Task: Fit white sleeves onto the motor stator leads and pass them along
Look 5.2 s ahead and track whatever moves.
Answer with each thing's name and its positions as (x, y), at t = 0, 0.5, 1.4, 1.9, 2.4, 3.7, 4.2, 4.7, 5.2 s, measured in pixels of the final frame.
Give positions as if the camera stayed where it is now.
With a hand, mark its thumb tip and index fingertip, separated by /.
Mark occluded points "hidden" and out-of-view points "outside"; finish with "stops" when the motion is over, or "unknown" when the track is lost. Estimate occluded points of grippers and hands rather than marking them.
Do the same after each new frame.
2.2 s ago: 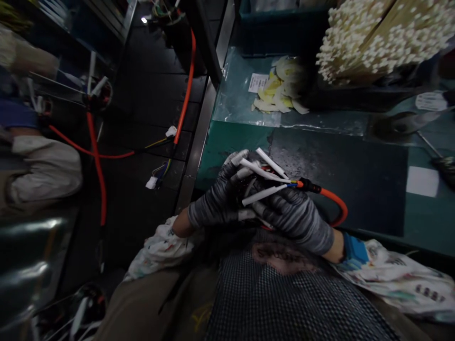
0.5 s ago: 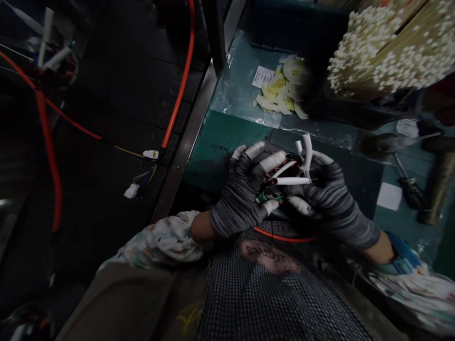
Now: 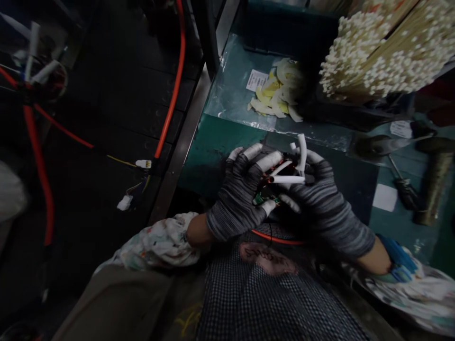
motor stator with white sleeves and orange cable: (279, 180) (252, 155) (255, 156) (252, 159) (253, 158) (252, 158) (253, 157) (248, 156) (255, 157)
left hand: (274, 197)/(286, 158) (255, 177)/(254, 124) (237, 183)/(254, 175) (238, 178)/(256, 177) (261, 182)/(256, 176) (265, 183)/(255, 178) (263, 182)/(259, 179) (263, 183)/(257, 180) (236, 171)/(246, 170)

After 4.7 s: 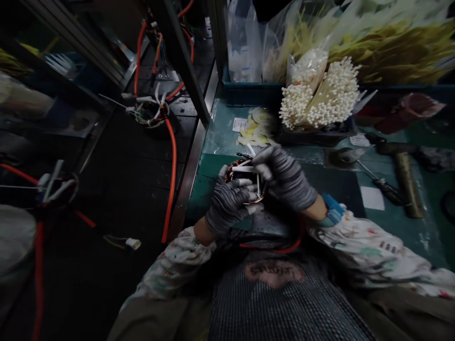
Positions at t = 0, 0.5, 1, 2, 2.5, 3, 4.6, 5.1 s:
white cable tie: (258, 185) hidden hidden (276, 166) (277, 164) (277, 166) hidden hidden
white cable tie: hidden hidden hidden (305, 200) (273, 200) (252, 200) (273, 162) (251, 209)
left hand: (261, 202)/(256, 200) (236, 196)/(244, 194) (254, 202)/(245, 198) (256, 207)/(248, 196) (254, 206)/(248, 196) (252, 206)/(250, 197) (255, 200)/(249, 198) (221, 183)/(231, 169)
right hand: (257, 162)/(249, 162) (252, 176)/(239, 164) (287, 169)/(280, 160) (332, 186)/(325, 175) unknown

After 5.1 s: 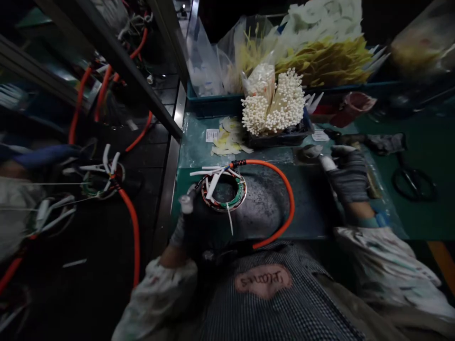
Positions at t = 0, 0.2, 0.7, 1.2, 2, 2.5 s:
motor stator with white sleeves and orange cable: (224, 189) (224, 189) (230, 202) (240, 219) (257, 199) (262, 187)
white cable tie: (230, 219) (229, 215) (244, 243) (253, 257) (270, 242) (280, 227)
small glue bottle with nozzle: (311, 152) (298, 170) (258, 226) (259, 233) (281, 216) (287, 198)
left hand: (196, 199)/(207, 182) (223, 182)/(218, 171) (229, 202)/(219, 181) (236, 228)/(232, 203) (264, 195)/(259, 182) (275, 170)/(265, 167)

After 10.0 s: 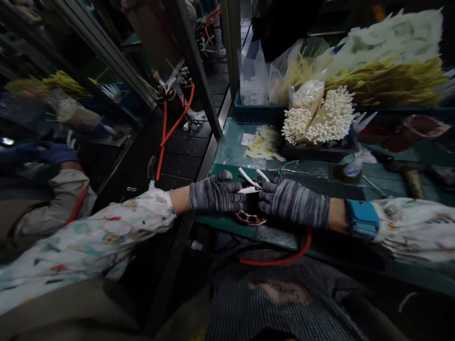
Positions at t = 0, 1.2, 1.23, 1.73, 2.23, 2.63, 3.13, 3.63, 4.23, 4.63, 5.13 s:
motor stator with white sleeves and orange cable: (251, 204) (254, 201) (253, 201) (270, 206) (257, 206) (254, 202) (256, 204) (255, 204) (255, 202) (251, 203) (250, 199)
small pale insulation paper piece: hidden hidden hidden hidden hidden hidden hidden (235, 153) (238, 183) (240, 203) hidden
left hand: (235, 202)/(237, 213) (283, 186)/(286, 177) (284, 186)/(285, 177) (296, 226)/(297, 201) (224, 214)/(249, 193) (257, 154)/(261, 151) (260, 154)/(261, 149) (241, 154)/(241, 148) (264, 212)/(260, 209) (253, 222)/(259, 219) (251, 212)/(255, 179)

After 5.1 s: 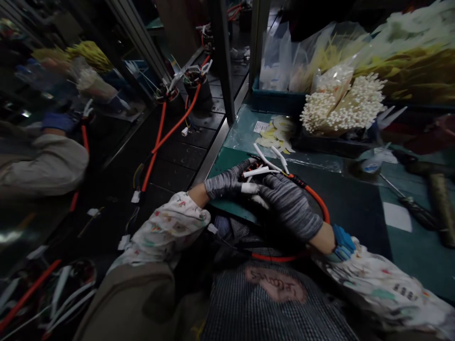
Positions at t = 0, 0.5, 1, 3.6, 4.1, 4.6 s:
motor stator with white sleeves and orange cable: (259, 181) (263, 199) (279, 206) (273, 178) (272, 179) (269, 179)
left hand: (259, 191)/(266, 162) (261, 218)/(266, 179) (270, 223)/(287, 189) (263, 194)/(273, 189) (281, 200)/(273, 190) (283, 197)/(277, 191)
right hand: (250, 197)/(247, 187) (272, 229)/(254, 226) (281, 215)/(291, 184) (369, 130)/(371, 127) unknown

